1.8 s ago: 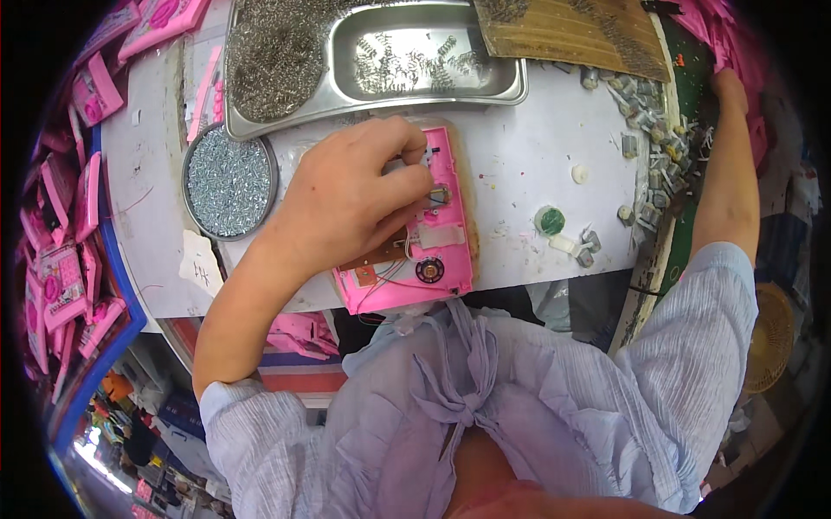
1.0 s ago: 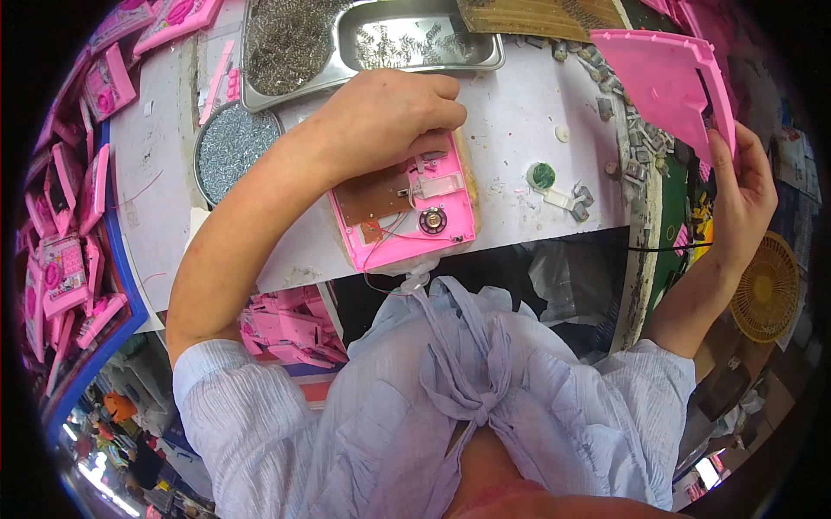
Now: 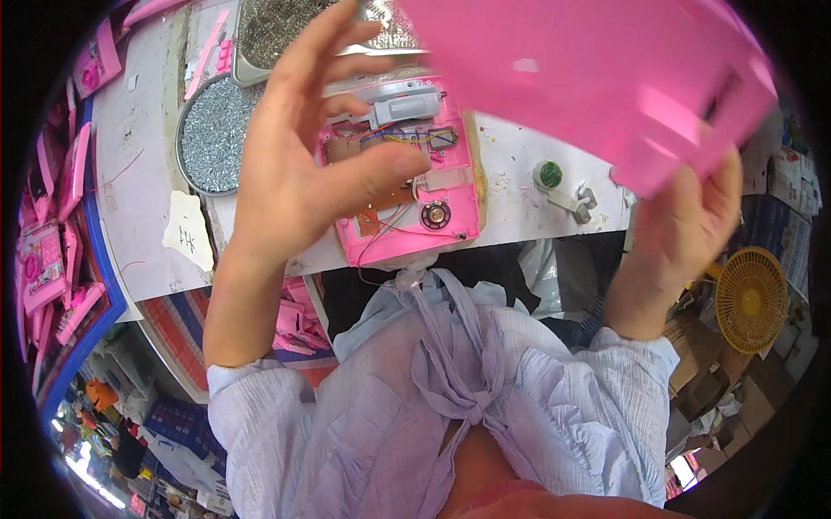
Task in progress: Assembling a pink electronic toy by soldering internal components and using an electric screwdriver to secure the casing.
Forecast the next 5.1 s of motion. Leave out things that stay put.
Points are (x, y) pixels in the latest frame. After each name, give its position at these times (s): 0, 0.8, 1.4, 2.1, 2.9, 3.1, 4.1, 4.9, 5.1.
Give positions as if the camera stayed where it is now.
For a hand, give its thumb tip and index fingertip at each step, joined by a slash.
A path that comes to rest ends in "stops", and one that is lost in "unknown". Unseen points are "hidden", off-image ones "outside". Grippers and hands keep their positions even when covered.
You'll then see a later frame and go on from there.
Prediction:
pink plastic back cover: (591, 78) (221, 110) (191, 161) (270, 134) (424, 147) (420, 151) (402, 168) (390, 175) (390, 175)
left hand: (395, 136)/(370, 48) (199, 177)/(189, 150) (175, 224)/(157, 200) (241, 206)/(230, 163) (386, 160)/(333, 75) (374, 149)/(323, 75) (361, 168)/(328, 115) (269, 168)/(264, 147) (234, 164)/(226, 164)
right hand: (659, 156)/(675, 113) (454, 131)/(476, 127) (461, 116)/(478, 127) (385, 193)/(382, 133) (499, 158)/(500, 107) (490, 161)/(502, 106) (468, 193)/(463, 144) (461, 191)/(451, 161) (383, 149)/(401, 132)

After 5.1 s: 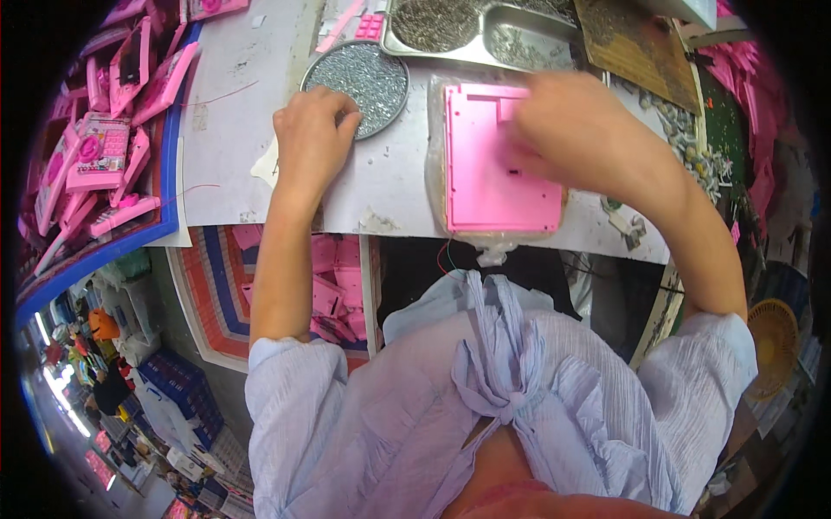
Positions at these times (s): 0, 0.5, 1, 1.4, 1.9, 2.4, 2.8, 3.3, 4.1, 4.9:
left hand: (358, 113)/(350, 111) (350, 91)/(337, 99) (349, 90)/(337, 96) (350, 112)/(350, 103) (415, 129)/(411, 126) (395, 140)/(387, 139) (381, 143)/(375, 142) (407, 127)/(402, 127) (470, 116)/(436, 120) (402, 104)/(397, 102)
right hand: (509, 139)/(526, 131) (364, 74)/(368, 68) (528, 56)/(532, 53) (567, 100)/(568, 93) (564, 102)/(565, 93) (568, 94)/(575, 92) (566, 96)/(575, 96) (575, 91)/(581, 85) (566, 166)/(567, 153) (586, 165)/(585, 147)

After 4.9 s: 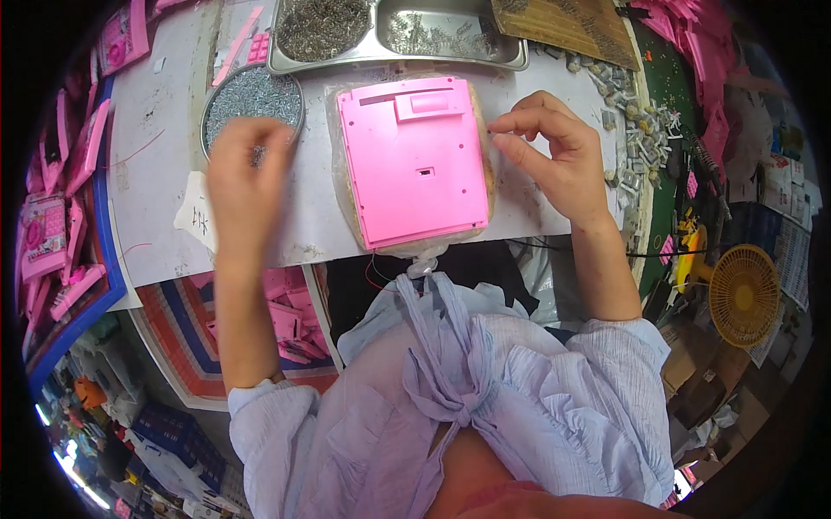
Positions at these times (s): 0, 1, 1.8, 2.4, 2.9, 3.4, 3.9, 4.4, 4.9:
gray electric screwdriver: hidden hidden hidden hidden (645, 228) (618, 154) (667, 248) (640, 267) (651, 294)
left hand: (287, 135)/(282, 133) (450, 230)/(446, 237) (371, 214)/(367, 214) (424, 225)/(419, 213) (430, 228)/(427, 214) (279, 123)/(264, 114) (231, 110)/(226, 110) (247, 122)/(244, 117) (416, 205)/(405, 199)
right hand: (497, 147)/(493, 127) (465, 237)/(468, 221) (482, 204)/(484, 199) unknown

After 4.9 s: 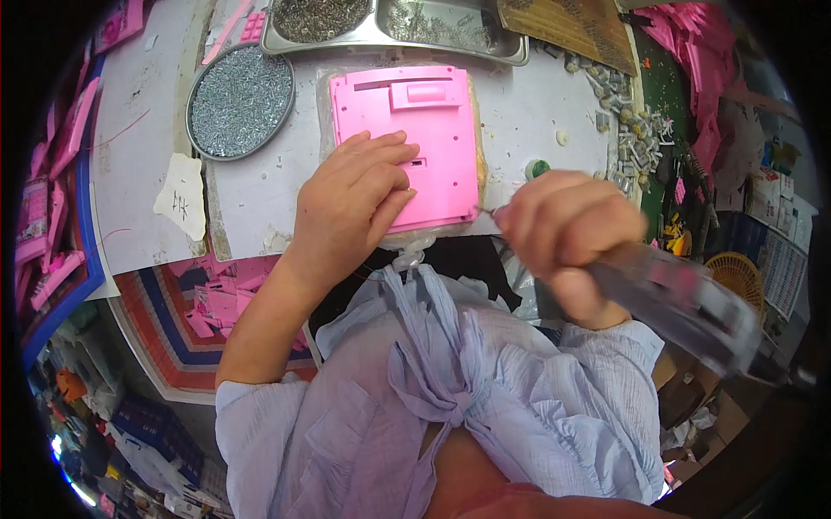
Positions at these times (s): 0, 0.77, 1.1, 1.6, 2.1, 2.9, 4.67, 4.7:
gray electric screwdriver: (649, 292) (653, 125) (595, 30) (632, 120) (550, 83) outside (467, 226) (470, 229)
left hand: (408, 191)/(397, 185) (407, 196)/(402, 186) (412, 199)/(403, 191) (398, 187)/(398, 175) (379, 187)/(375, 169) (391, 204)/(373, 213) (287, 149)/(277, 161) (298, 162)/(286, 174)
right hand: (523, 279)/(557, 260) (532, 107)/(560, 104) (460, 27)/(494, 23) (633, 238)/(587, 123) (486, 201)/(465, 99) (297, 23)/(324, 14) (314, 222)/(334, 203) (313, 222)/(333, 204)

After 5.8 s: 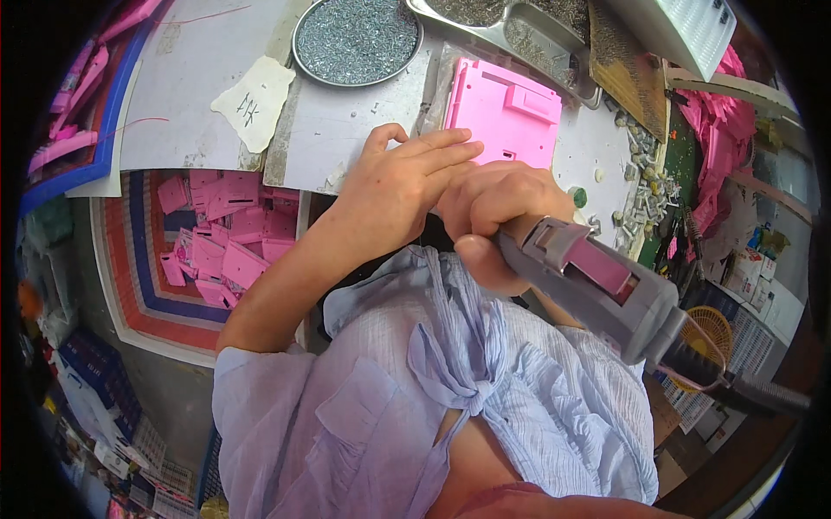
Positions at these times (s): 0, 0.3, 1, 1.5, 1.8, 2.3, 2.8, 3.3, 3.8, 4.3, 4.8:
pink toy body with circuit board: hidden hidden hidden (492, 120) (227, 281) hidden hidden hidden hidden hidden hidden
pink plastic back cover: (503, 130) (503, 130) (503, 130) (492, 116) (227, 281) hidden hidden hidden hidden hidden hidden
gray electric screwdriver: (578, 279) (704, 234) (679, 228) (725, 222) (715, 192) (709, 159) (711, 154) (699, 135) (686, 115) (670, 95) (670, 95)
pink toy body with circuit board: hidden hidden hidden hidden hidden hidden hidden (554, 125) (504, 144) (493, 140) (493, 140)
left hand: (443, 203)/(472, 168) (446, 183)/(483, 161) (494, 170)/(521, 152) (449, 110)/(447, 66) (227, 300)/(233, 295) unknown
right hand: (450, 235)/(480, 219) (673, 212)/(669, 179) (646, 191)/(642, 187) (740, 235)/(743, 204) (710, 179)/(708, 156) (693, 150)/(697, 113) (689, 146)/(699, 109) (560, 131)/(528, 91) (536, 135)/(546, 117) (573, 215)/(577, 205) (500, 247)/(501, 197)

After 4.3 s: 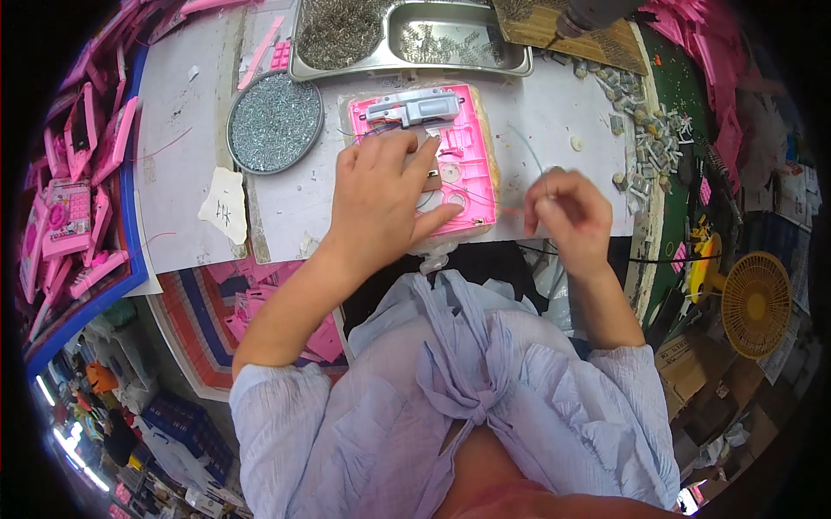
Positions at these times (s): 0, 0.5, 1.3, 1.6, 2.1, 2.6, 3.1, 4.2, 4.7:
small round black speaker: hidden hidden hidden hidden hidden (538, 104) (455, 201) (439, 212) (439, 212)
left hand: (447, 204)/(438, 144) (438, 301)/(458, 271) (389, 249)/(383, 231) (383, 260)/(383, 246) (387, 260)/(385, 248) (388, 254)/(385, 241) (390, 250)/(388, 235) (456, 64)/(453, 59) (462, 30)/(456, 26)
right hand: (533, 208)/(534, 196) (450, 271)/(436, 221) (400, 247)/(401, 229) outside unknown

